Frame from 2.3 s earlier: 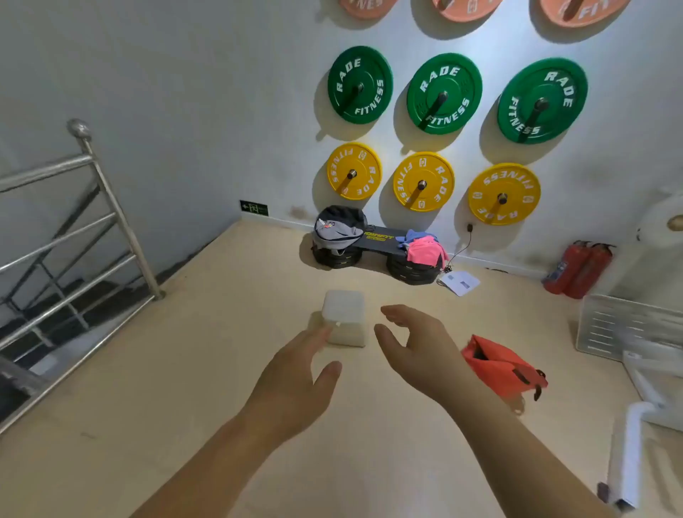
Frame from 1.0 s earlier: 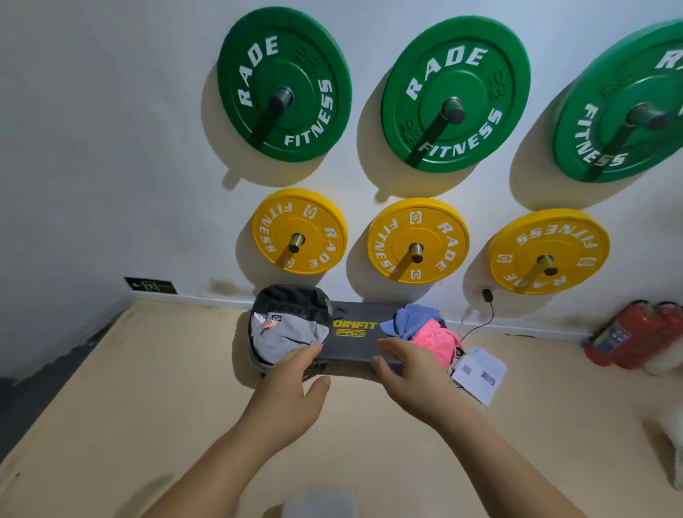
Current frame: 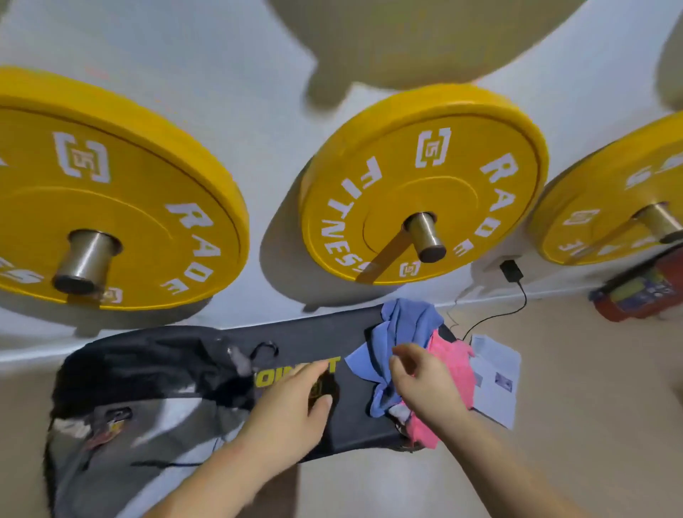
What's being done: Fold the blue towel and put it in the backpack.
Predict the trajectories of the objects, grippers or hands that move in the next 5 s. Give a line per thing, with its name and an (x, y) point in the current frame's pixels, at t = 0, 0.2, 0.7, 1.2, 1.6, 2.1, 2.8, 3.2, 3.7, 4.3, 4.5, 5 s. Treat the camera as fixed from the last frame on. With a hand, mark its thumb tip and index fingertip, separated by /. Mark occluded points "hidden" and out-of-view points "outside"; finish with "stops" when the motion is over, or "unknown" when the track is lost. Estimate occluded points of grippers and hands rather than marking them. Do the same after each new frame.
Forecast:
blue towel: (395, 340) (395, 340) (398, 343) (397, 346) (334, 349) (322, 416) (329, 416) (319, 442) (333, 431) (308, 463) (313, 466) (315, 436)
left hand: (329, 396)/(332, 362) (332, 390)/(334, 367) (325, 414)/(327, 387) (313, 435)/(317, 403) (309, 419)/(298, 381) (297, 423)/(299, 428) (315, 462)/(299, 465) (306, 452)/(297, 454) (285, 474)/(263, 468) (297, 455)/(301, 456) (298, 460)/(292, 446) (253, 457)/(248, 461)
right hand: (394, 359)/(389, 360) (370, 373)/(372, 374) (387, 383)/(386, 383) (379, 387)/(380, 383) (340, 367)/(344, 373) (313, 419)/(313, 420) (354, 420)/(351, 427) (344, 426)/(333, 415) (389, 373)/(385, 388) (295, 449)/(302, 449) (307, 427)/(316, 434) (369, 392)/(376, 398)

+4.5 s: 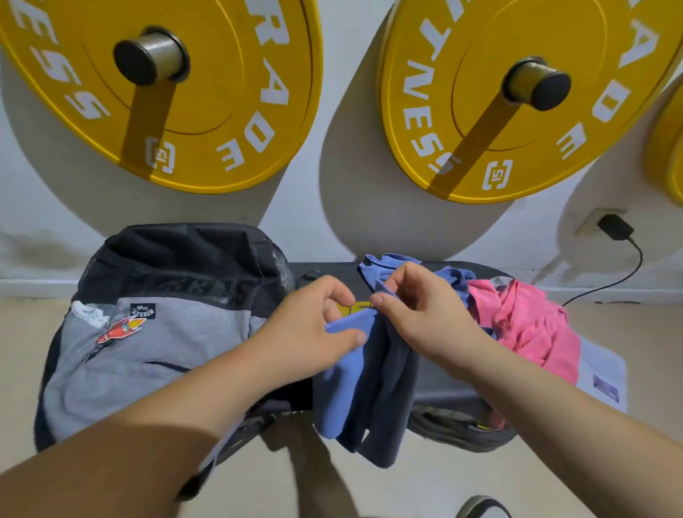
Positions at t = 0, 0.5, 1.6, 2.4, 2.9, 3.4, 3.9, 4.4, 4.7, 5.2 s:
blue towel: (368, 390) (367, 372) (369, 354) (364, 379) (358, 365) (337, 349) (355, 333) (349, 322) (376, 307) (378, 252)
left hand: (361, 335)/(354, 310) (294, 342)/(287, 346) (350, 280)/(347, 307) (366, 299)/(348, 329) (364, 289)/(365, 309) (298, 240)/(306, 261) (300, 243)/(305, 262) (269, 232)/(279, 249) (274, 238)/(281, 260) (275, 203)/(286, 202)
right hand: (375, 294)/(388, 299) (449, 299)/(461, 304) (410, 268)/(415, 280) (372, 293)/(366, 309) (379, 335)/(369, 294) (402, 343)/(435, 336) (441, 309)/(451, 310) (468, 293)/(464, 298) (481, 262)/(463, 272) (493, 213)/(486, 213)

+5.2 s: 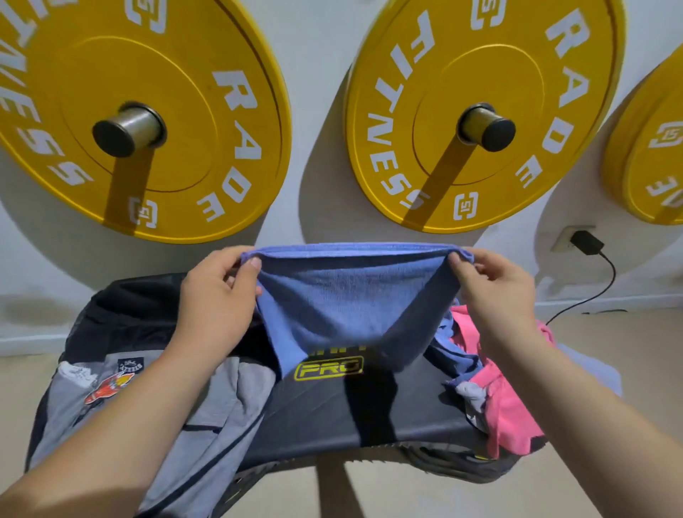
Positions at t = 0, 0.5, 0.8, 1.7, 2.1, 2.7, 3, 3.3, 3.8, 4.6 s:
blue towel: (352, 299) (353, 373) (357, 404) (358, 387) (361, 387) (359, 385) (356, 392) (361, 387) (377, 359) (352, 374)
left hand: (251, 261)/(262, 258) (277, 408)/(281, 419) (282, 428)/(276, 443) (310, 358)/(312, 347) (341, 409)/(326, 358) (314, 363)/(321, 352) (306, 370)/(315, 354) (310, 362)/(313, 355) (346, 296)/(350, 280) (317, 410)/(317, 404)
right hand: (456, 253)/(449, 255) (441, 408)/(436, 411) (446, 428)/(458, 436) (403, 331)/(408, 333) (364, 335)/(362, 327) (374, 347)/(383, 350) (377, 364)/(389, 351) (387, 361)/(401, 355) (405, 366)/(416, 370) (376, 386)/(394, 384)

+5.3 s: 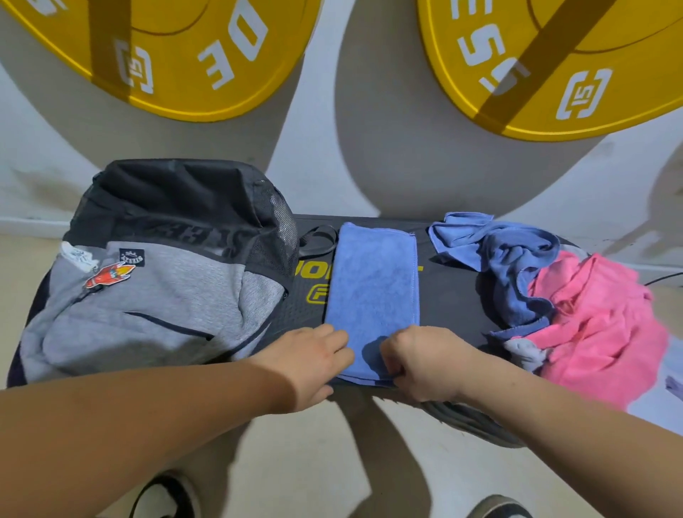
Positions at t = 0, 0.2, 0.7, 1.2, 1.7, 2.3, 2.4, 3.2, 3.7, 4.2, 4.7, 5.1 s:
blue towel: (374, 299) (373, 299) (372, 295) (372, 293) (372, 290) (372, 298) (371, 301) (372, 297) (368, 305) (369, 303) (365, 315) (366, 309)
left hand: (334, 386)/(335, 364) (337, 369)/(331, 364) (335, 357)/(340, 344) (328, 340)/(327, 340) (335, 354)/(337, 352) (329, 344)/(347, 332) (328, 345)/(344, 335) (330, 351)/(338, 347) (332, 331)/(337, 333) (330, 361)/(341, 332) (332, 329)/(345, 312) (334, 360)/(349, 329)
right hand: (400, 370)/(400, 369) (377, 398)/(392, 371) (393, 378)/(387, 369) (386, 350)/(398, 353) (401, 356)/(395, 357) (401, 346)/(395, 351) (401, 347)/(403, 361) (412, 365)/(405, 351) (400, 332)/(407, 337) (398, 346)/(403, 331) (404, 336)/(394, 321) (408, 332)/(395, 318)

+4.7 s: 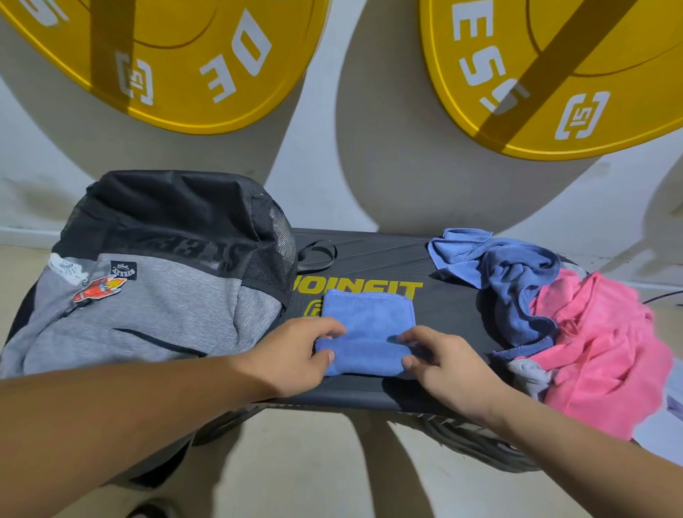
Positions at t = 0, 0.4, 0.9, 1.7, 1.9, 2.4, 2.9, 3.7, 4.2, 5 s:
blue towel: (365, 333) (366, 326) (363, 338) (364, 329) (366, 332) (369, 339) (313, 334) (165, 297) (131, 273) (178, 353)
gray and black backpack: (158, 288) (158, 288) (158, 288) (158, 288) (158, 288) (158, 288) (158, 288) (159, 321) (161, 322) (151, 315)
left hand: (331, 347)/(345, 329) (333, 380)/(348, 347) (339, 350)/(348, 326) (349, 332)/(346, 331) (353, 336)/(344, 331) (358, 354)/(354, 332) (302, 344)/(306, 324) (169, 309)/(180, 273) (137, 292)/(145, 254) (176, 356)/(183, 348)
right hand: (405, 355)/(395, 340) (410, 351)/(396, 337) (392, 343)/(386, 321) (378, 336)/(380, 317) (380, 327)/(388, 322) (380, 340)/(389, 324) (332, 328)/(346, 311) (205, 355)/(220, 359) (267, 263)/(250, 253) (248, 258)/(244, 250)

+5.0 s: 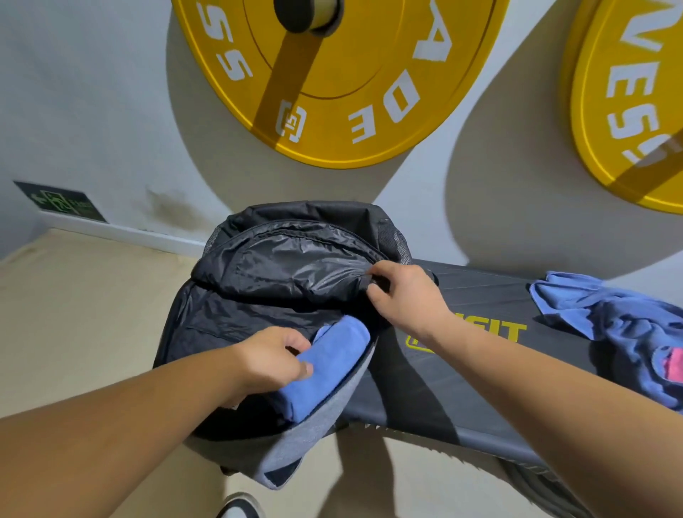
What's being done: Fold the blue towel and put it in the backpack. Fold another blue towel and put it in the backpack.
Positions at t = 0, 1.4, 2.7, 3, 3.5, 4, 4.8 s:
blue towel: (323, 366) (388, 336) (371, 329) stops
blue towel: (624, 326) (624, 326) (598, 380) (552, 414) (553, 472) (549, 450) (554, 425)
gray and black backpack: (283, 326) (284, 304) stops
left hand: (309, 367)/(312, 360) (391, 335)/(386, 305) (582, 326)/(611, 272) (615, 342)/(598, 325) (461, 415)/(428, 389) (561, 366)/(557, 371) (501, 330)/(500, 349)
right hand: (374, 285)/(367, 276) (417, 301)/(414, 293) (612, 299)/(619, 311) outside outside (594, 365)/(582, 331) (645, 340)/(651, 353)

